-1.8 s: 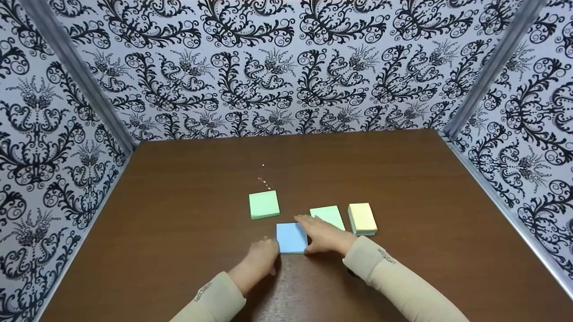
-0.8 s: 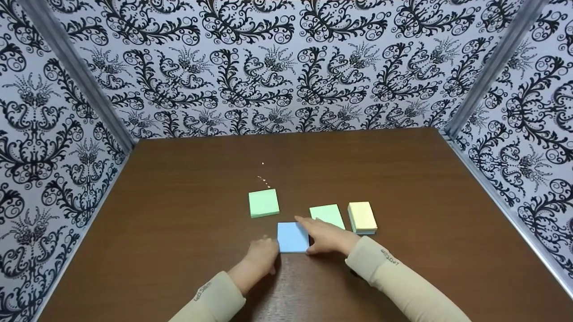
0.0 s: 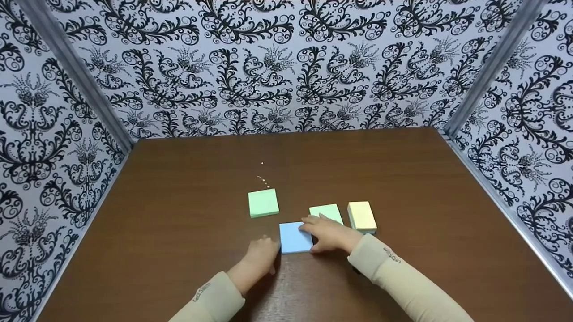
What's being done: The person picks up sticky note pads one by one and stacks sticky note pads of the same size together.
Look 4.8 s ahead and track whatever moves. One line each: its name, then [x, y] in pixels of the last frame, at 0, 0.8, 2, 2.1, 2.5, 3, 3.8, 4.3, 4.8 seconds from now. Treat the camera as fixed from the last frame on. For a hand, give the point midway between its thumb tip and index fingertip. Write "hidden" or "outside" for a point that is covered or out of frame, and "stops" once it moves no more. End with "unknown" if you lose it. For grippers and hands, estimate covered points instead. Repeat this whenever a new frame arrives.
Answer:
green square sticky note pad: [326, 216] [325, 219] [325, 221] [325, 220] [318, 227] [305, 237] stops
left hand: [274, 264] [274, 260] [276, 245] stops
right hand: [306, 241] [321, 210] [319, 207] [319, 206] [312, 212] [298, 222] [313, 230] [311, 233] [308, 233]

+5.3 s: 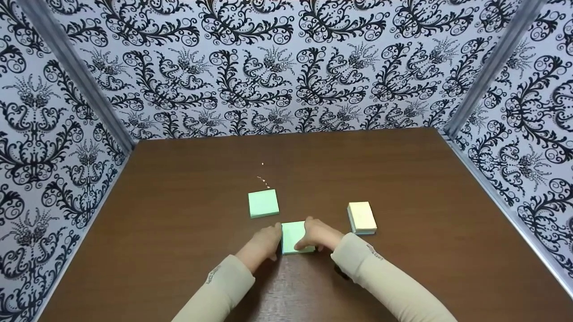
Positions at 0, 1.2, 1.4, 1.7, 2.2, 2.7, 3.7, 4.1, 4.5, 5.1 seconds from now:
green square sticky note pad: [263, 203] [263, 203] [263, 203] [263, 203] [263, 203] [263, 203] [263, 203] [263, 203] [263, 203] [251, 215]
left hand: [278, 248] [276, 255] [276, 255] [275, 255] [276, 257] [275, 254] [273, 241] [271, 211] [274, 213] [262, 224]
right hand: [304, 235] [303, 235] [302, 234] [303, 235] [318, 233] stops

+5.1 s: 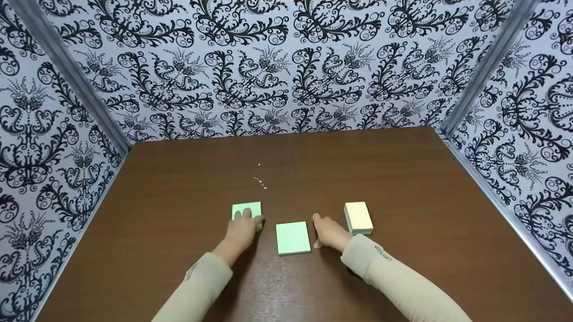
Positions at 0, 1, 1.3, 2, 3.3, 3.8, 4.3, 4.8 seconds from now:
green square sticky note pad: [247, 216] [250, 242] [250, 242] [251, 244] [294, 235] stops
left hand: [258, 225] [268, 253] [261, 237] [259, 232] [301, 225] [299, 226] [298, 226] [278, 233]

